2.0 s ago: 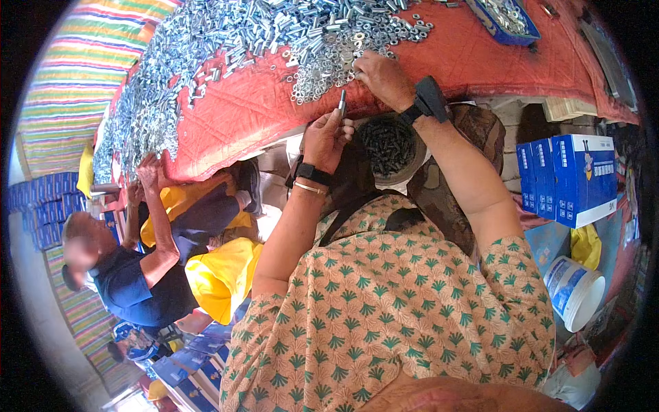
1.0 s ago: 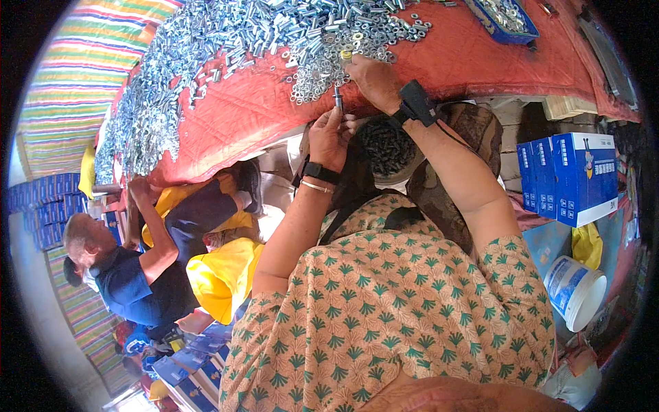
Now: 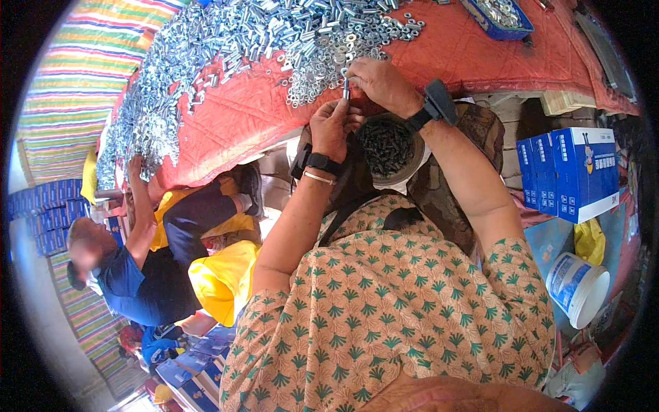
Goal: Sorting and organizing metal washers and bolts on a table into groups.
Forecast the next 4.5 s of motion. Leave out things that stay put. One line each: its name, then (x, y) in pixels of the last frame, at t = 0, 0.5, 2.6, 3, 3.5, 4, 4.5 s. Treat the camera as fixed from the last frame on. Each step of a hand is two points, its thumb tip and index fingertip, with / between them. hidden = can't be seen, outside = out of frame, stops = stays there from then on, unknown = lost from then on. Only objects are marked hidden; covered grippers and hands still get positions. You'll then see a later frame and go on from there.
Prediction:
silver sleeve anchor bolt: (346, 92) (345, 84) (350, 96) (349, 104) (347, 101) (312, 101) (309, 107)
left hand: (344, 100)/(349, 104) (344, 96)/(349, 96) (345, 103)/(350, 107) (346, 109)/(350, 111) (342, 109)/(346, 111) (312, 103)/(319, 103) (306, 111)/(310, 112)
right hand: (351, 77)/(353, 73) (366, 58)/(365, 55) (354, 87)/(355, 81) (347, 94)/(351, 87) (344, 94)/(344, 87) (334, 97)/(323, 72) (334, 100)/(327, 69)

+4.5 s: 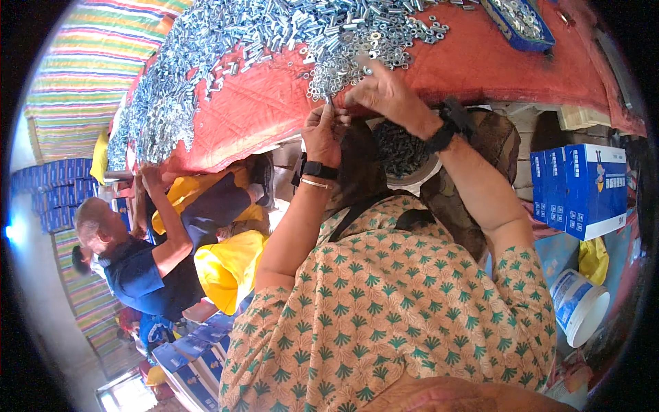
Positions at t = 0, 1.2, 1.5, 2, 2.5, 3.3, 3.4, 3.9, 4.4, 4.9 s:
handful of silver bolts: hidden hidden hidden hidden (298, 41) (276, 58) (275, 59) (299, 38) (271, 45) (268, 52)
left hand: (326, 106)/(329, 108) (282, 68)/(280, 69) (289, 49)/(284, 51) (283, 42)/(280, 44) (301, 44)/(297, 42) (275, 51)/(281, 47) (273, 48)/(279, 44) (302, 46)/(302, 37) (266, 35)/(270, 34) (317, 39)/(295, 43)
right hand: (357, 97)/(350, 65) (395, 57)/(399, 48) (398, 58)/(401, 49) (395, 60)/(397, 51) (399, 60)/(400, 52) (400, 61)/(401, 52) (400, 60)/(400, 52) (399, 62)/(399, 53) stops

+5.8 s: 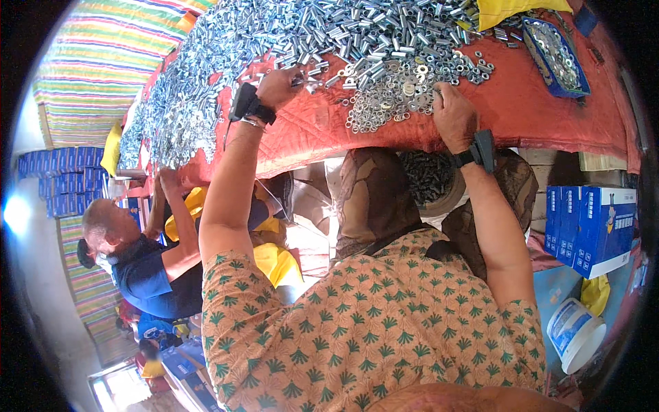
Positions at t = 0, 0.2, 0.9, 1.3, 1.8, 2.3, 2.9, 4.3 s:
handful of silver bolts: (298, 80) (304, 84) (324, 58) (335, 58) (299, 47) (329, 62) (295, 77) (227, 112)
left hand: (307, 83)/(305, 77) (311, 88)/(312, 83) (336, 59)/(331, 56) (341, 63)/(340, 55) (308, 42)/(308, 50) (338, 66)/(337, 61) (310, 75)/(311, 74) (236, 108)/(230, 117)

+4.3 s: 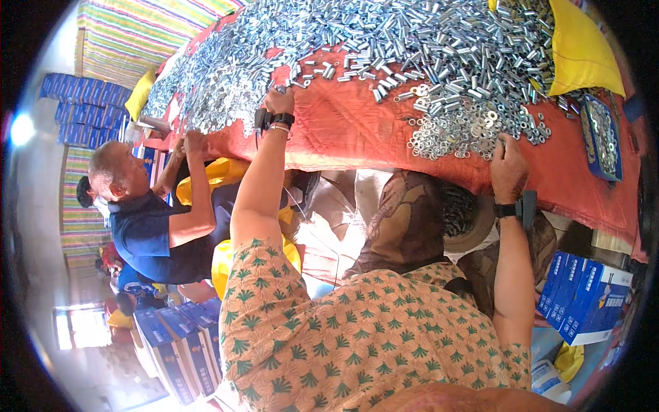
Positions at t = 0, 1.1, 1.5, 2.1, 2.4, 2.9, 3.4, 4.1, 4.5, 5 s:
handful of silver bolts: (279, 90) (395, 48) (446, 49) (444, 50) (416, 132) (453, 198) (457, 189) (449, 106) (427, 91) (403, 85)
left hand: (290, 88)/(280, 95) (409, 49)/(406, 46) (459, 54)/(457, 50) (470, 59)/(467, 63) (430, 128)/(434, 126) (468, 213)/(468, 204) (472, 208)/(471, 200) (465, 115)/(465, 110) (446, 102)/(441, 93) (418, 81)/(424, 84)
right hand: (500, 144)/(503, 136) (500, 147)/(502, 138) (499, 146)/(500, 138) (495, 141)/(498, 136) (496, 137)/(498, 132) (491, 131)/(492, 130) (499, 132)/(502, 125) (510, 141)/(512, 134) (511, 144)/(513, 135) (483, 110)/(483, 105)

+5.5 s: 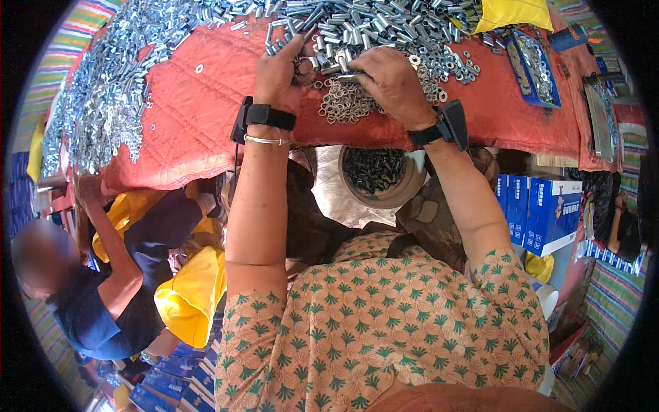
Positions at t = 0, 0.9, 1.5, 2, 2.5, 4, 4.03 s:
handful of silver bolts: (282, 47) (322, 57) (345, 71) (350, 74) (364, 79) (357, 71) (359, 71)
few silver bolts: (348, 76) (398, 52) (403, 50) (389, 73) (399, 77) hidden hidden
left hand: (298, 38)/(306, 41) (344, 62)/(344, 64) (367, 81)/(362, 80) (368, 90)/(366, 84) (377, 96)/(377, 89) (379, 75)/(379, 82) (382, 76)/(381, 84)
right hand: (361, 76)/(357, 65) (403, 56)/(397, 48) (405, 60)/(400, 45) (401, 77)/(395, 61) (403, 81)/(395, 58) (407, 80)/(409, 72) (410, 76)/(412, 70)

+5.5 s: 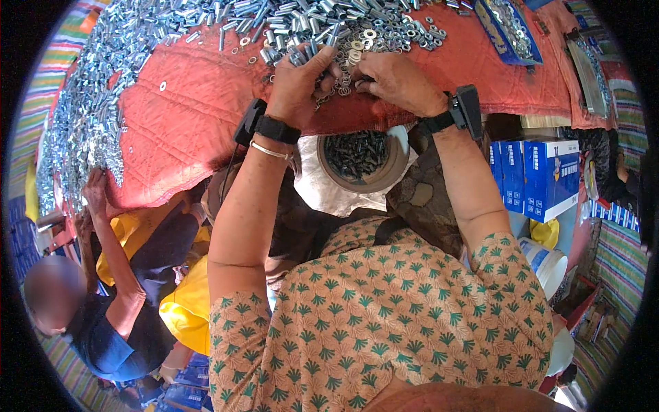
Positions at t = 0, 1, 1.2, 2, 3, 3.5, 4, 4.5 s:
handful of silver bolts: (306, 54) (318, 60) (323, 64) (322, 59) (331, 55) (339, 62) (328, 62) (333, 64)
silver hex nut: hidden hidden hidden hidden (361, 35) (372, 52) (365, 45) (368, 45)
left hand: (330, 51)/(329, 57) (343, 61)/(341, 68) (346, 67)/(345, 73) (344, 57)/(344, 61) (355, 55)/(357, 58) (363, 69)/(358, 70) stops
right hand: (366, 85)/(362, 74) (373, 49)/(374, 46) (365, 44)/(368, 42) (398, 31)/(394, 23) (372, 34)/(368, 28) (375, 51)/(370, 36) (370, 46)/(363, 44) (368, 47)/(370, 46)

